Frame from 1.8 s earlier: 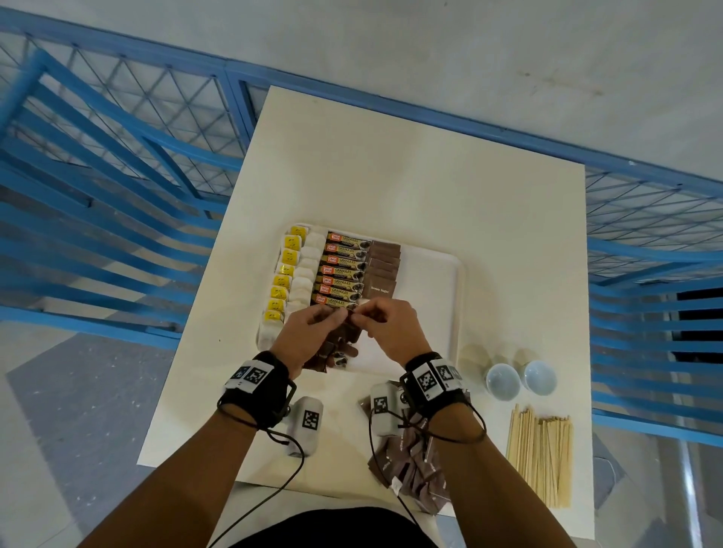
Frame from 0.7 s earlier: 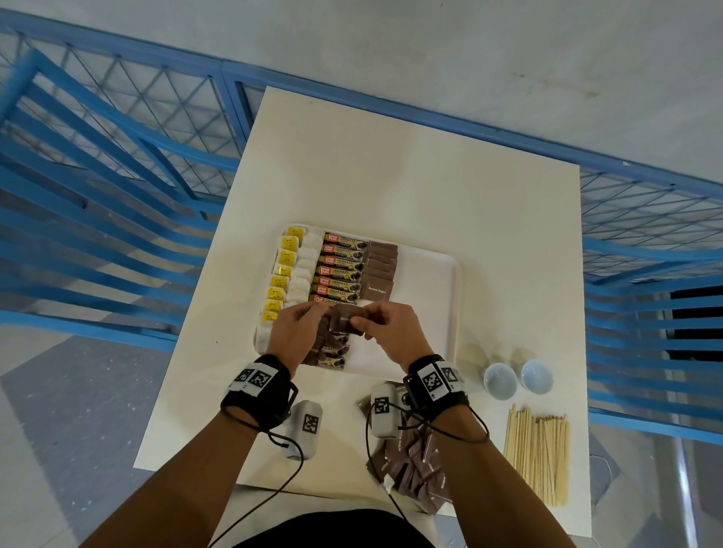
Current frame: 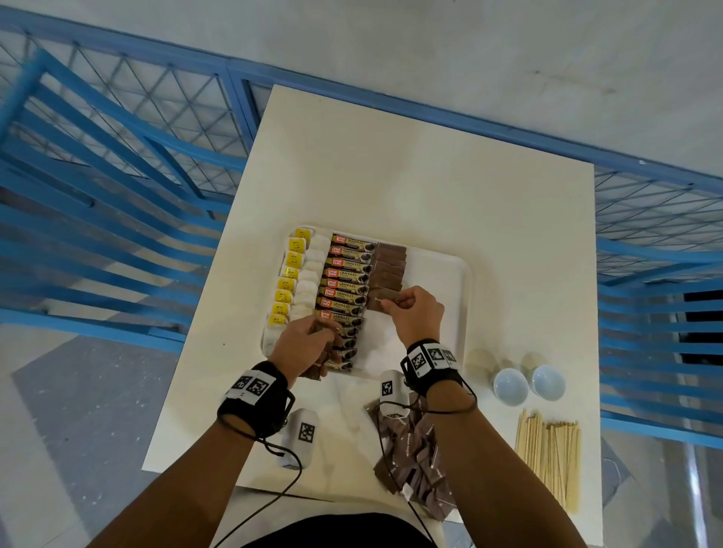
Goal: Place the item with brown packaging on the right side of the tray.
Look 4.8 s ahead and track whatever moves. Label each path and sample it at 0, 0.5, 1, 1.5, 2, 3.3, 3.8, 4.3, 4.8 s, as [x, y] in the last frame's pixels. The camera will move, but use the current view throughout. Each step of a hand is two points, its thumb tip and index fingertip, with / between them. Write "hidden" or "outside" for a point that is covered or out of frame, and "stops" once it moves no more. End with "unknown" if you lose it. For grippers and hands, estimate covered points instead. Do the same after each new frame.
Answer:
brown sugar packet: hidden [331, 330] [342, 324] [352, 325] [355, 321] [382, 308] stops
brown sugar packet: [317, 364] [318, 364] [324, 361] [323, 362] [324, 365] [315, 370] [315, 371] [327, 361] [339, 351]
left hand: [328, 337]/[337, 332] [330, 340]/[340, 328] [351, 332]/[347, 325] [343, 311]/[346, 323] [345, 337]/[344, 334] [329, 335]/[333, 335] [330, 337]/[335, 335] [334, 310]/[346, 315] [326, 351]/[331, 311]
right hand: [384, 300]/[395, 301] [384, 298]/[399, 299] [355, 312]/[358, 309] [365, 310]/[361, 317] [364, 332]/[369, 326] [387, 309]/[399, 309] [384, 306]/[398, 308] [337, 340]/[345, 340] [339, 345]/[353, 340]

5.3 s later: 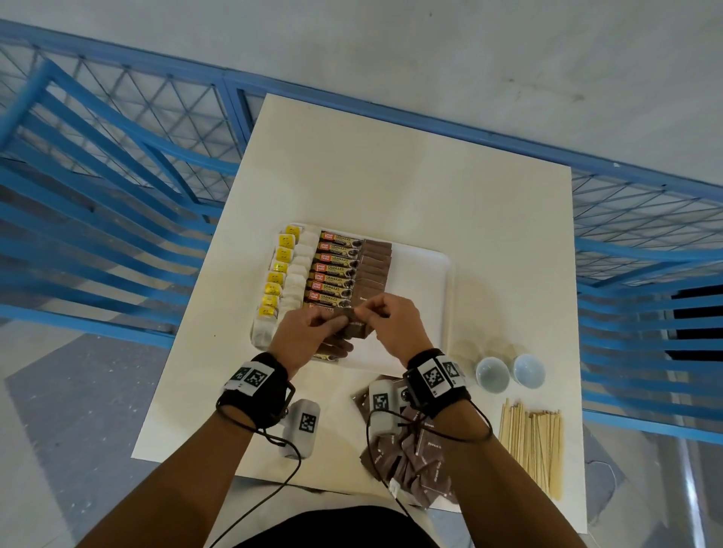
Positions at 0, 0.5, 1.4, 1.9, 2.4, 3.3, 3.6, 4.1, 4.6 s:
brown sugar packet: [351, 322] [358, 316] [367, 312] [366, 306] stops
bunch of brown sugar packets: hidden hidden hidden hidden hidden [448, 405] [441, 401] [442, 401] [455, 391]
left hand: [342, 322]/[343, 323] [344, 326]/[351, 318] [322, 320]/[325, 326] [309, 326]/[314, 333] [314, 326]/[318, 332] [394, 402]/[381, 380] [391, 415]/[380, 386] [380, 412]/[376, 396] [364, 389]/[367, 377]
right hand: [358, 308]/[361, 310] [372, 306]/[366, 313] [369, 317]/[375, 317] [371, 308]/[379, 310] [370, 305]/[382, 310] [436, 409]/[459, 395] [426, 417]/[457, 386] [435, 406]/[449, 398] [455, 382]/[471, 379]

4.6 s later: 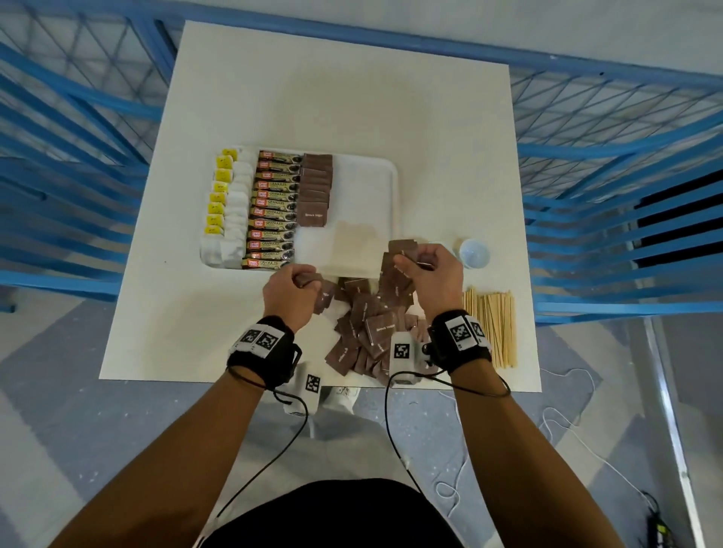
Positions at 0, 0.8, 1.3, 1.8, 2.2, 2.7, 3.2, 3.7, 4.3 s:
bunch of brown sugar packets: [398, 269] [297, 256] [258, 244] [267, 244] [281, 240] [278, 259] [262, 264] stops
brown sugar packet: hidden hidden [270, 218] [277, 214] [296, 209] [321, 224] [308, 218] stops
left hand: [315, 285]/[316, 274] [301, 253]/[305, 234] [265, 225]/[267, 216] [276, 213]/[276, 204] [283, 209]/[279, 203] [276, 238]/[274, 230] [259, 243]/[257, 239] stops
right hand: [396, 260]/[411, 256] [311, 225]/[322, 228] [279, 216]/[279, 217] [271, 196]/[283, 207] [294, 208]/[299, 214] [327, 217]/[330, 219] [310, 217]/[319, 211] [306, 220]/[332, 217] [308, 222]/[330, 211]

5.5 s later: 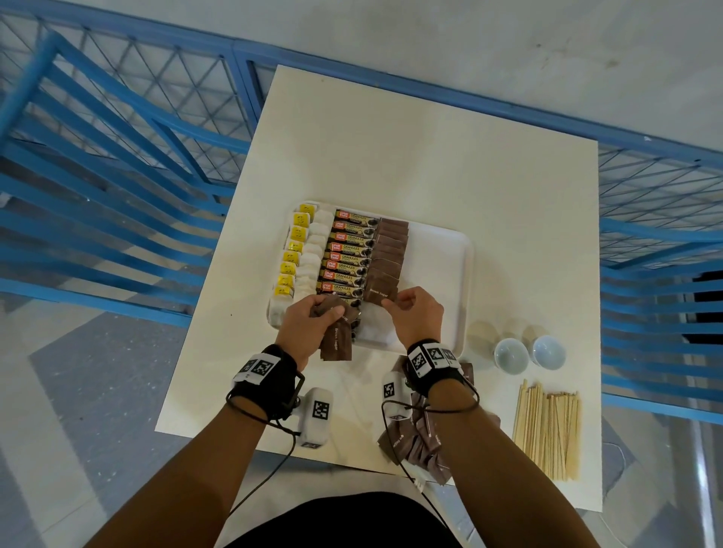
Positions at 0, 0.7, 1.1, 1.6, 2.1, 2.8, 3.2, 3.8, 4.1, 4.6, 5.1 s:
bunch of brown sugar packets: [336, 333] [329, 340] [329, 340] [328, 343] [330, 341] [330, 340] [336, 343] [339, 351] [335, 353] [330, 353] [329, 354]
brown sugar packet: hidden hidden hidden hidden hidden hidden [345, 299] [350, 303] [357, 307] [378, 305] [376, 301]
left hand: [340, 309]/[336, 300] [333, 315]/[330, 307] [332, 317]/[329, 309] [331, 318]/[328, 311] [334, 316]/[330, 309] [336, 312]/[331, 306] [345, 310]/[342, 306] [354, 323]/[354, 318] [350, 324]/[347, 324] [340, 327]/[339, 329] [339, 335]/[340, 330]
right hand: [384, 299]/[396, 299] [388, 297]/[395, 299] [377, 296]/[399, 290] [375, 298]/[394, 291] [376, 297]/[396, 292] [387, 293]/[398, 296] [357, 304]/[361, 306] [358, 301]/[364, 295] [368, 305]/[370, 302] [387, 307]/[390, 306] [382, 301]/[391, 301]

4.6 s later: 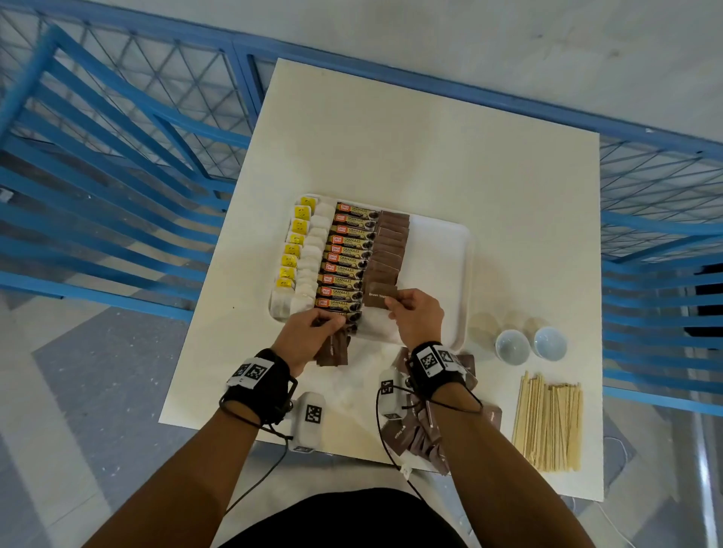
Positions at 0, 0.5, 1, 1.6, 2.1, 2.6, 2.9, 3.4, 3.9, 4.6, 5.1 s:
bunch of brown sugar packets: [332, 345] [331, 345] [333, 341] [343, 339] [345, 342] [346, 350] [340, 351] [330, 353] [332, 351] [338, 341] [343, 343]
brown sugar packet: hidden hidden hidden [356, 306] [359, 305] [365, 315] [378, 298] [377, 300] [376, 300] [375, 299] hidden
brown sugar packet: hidden hidden hidden hidden hidden hidden hidden hidden hidden [345, 327] [360, 311]
left hand: [342, 319]/[340, 321] [341, 327]/[342, 321] [339, 328]/[343, 319] [356, 321]/[348, 315] [358, 322]/[349, 317] [353, 323]/[349, 322] [348, 329]/[347, 327] [336, 334]/[335, 329] [333, 338]/[338, 330] [339, 334]/[341, 314] [353, 325]/[351, 319]
right hand: [389, 299]/[391, 298] [383, 293]/[392, 293] [393, 291]/[400, 290] [363, 297]/[362, 297] [364, 311]/[367, 311] [364, 322]/[368, 318] [386, 300]/[385, 299] [382, 300]/[392, 295] [379, 301]/[400, 292] [384, 301]/[392, 296] [367, 303]/[369, 301]

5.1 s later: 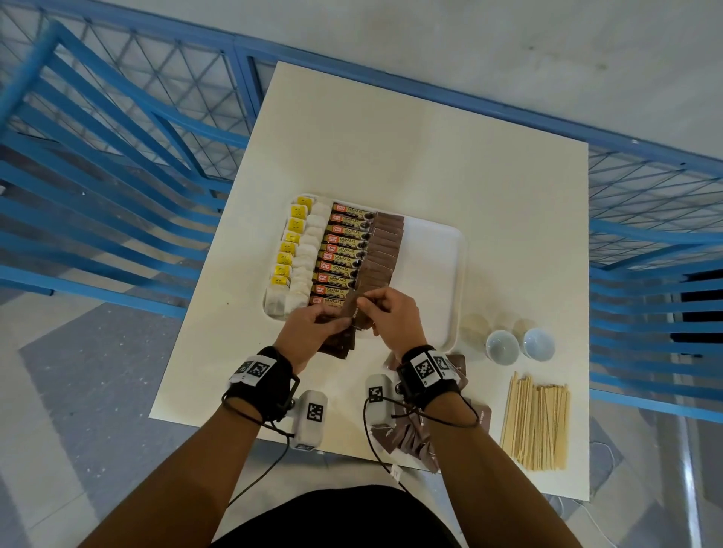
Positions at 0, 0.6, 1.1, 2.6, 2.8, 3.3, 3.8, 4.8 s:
bunch of brown sugar packets: [337, 340] [332, 342] [324, 342] [334, 344] [335, 349] [332, 350] [328, 356] [331, 356]
brown sugar packet: [354, 308] [357, 317] [371, 311] hidden hidden hidden hidden hidden
brown sugar packet: hidden hidden hidden [341, 316] [346, 324] [371, 318] [370, 314] [369, 312]
left hand: [347, 323]/[345, 316] [339, 325]/[341, 318] [322, 331]/[332, 323] [341, 321]/[338, 317] [345, 326]/[336, 316] [334, 333]/[334, 325] [330, 350]/[334, 333] [332, 347]/[334, 333]
right hand: [361, 301]/[363, 299] [365, 317]/[364, 311] [376, 311]/[383, 312] [353, 309]/[355, 309] [350, 320]/[356, 316] [372, 315]/[379, 313] [371, 313]/[377, 308] [366, 324]/[381, 314]

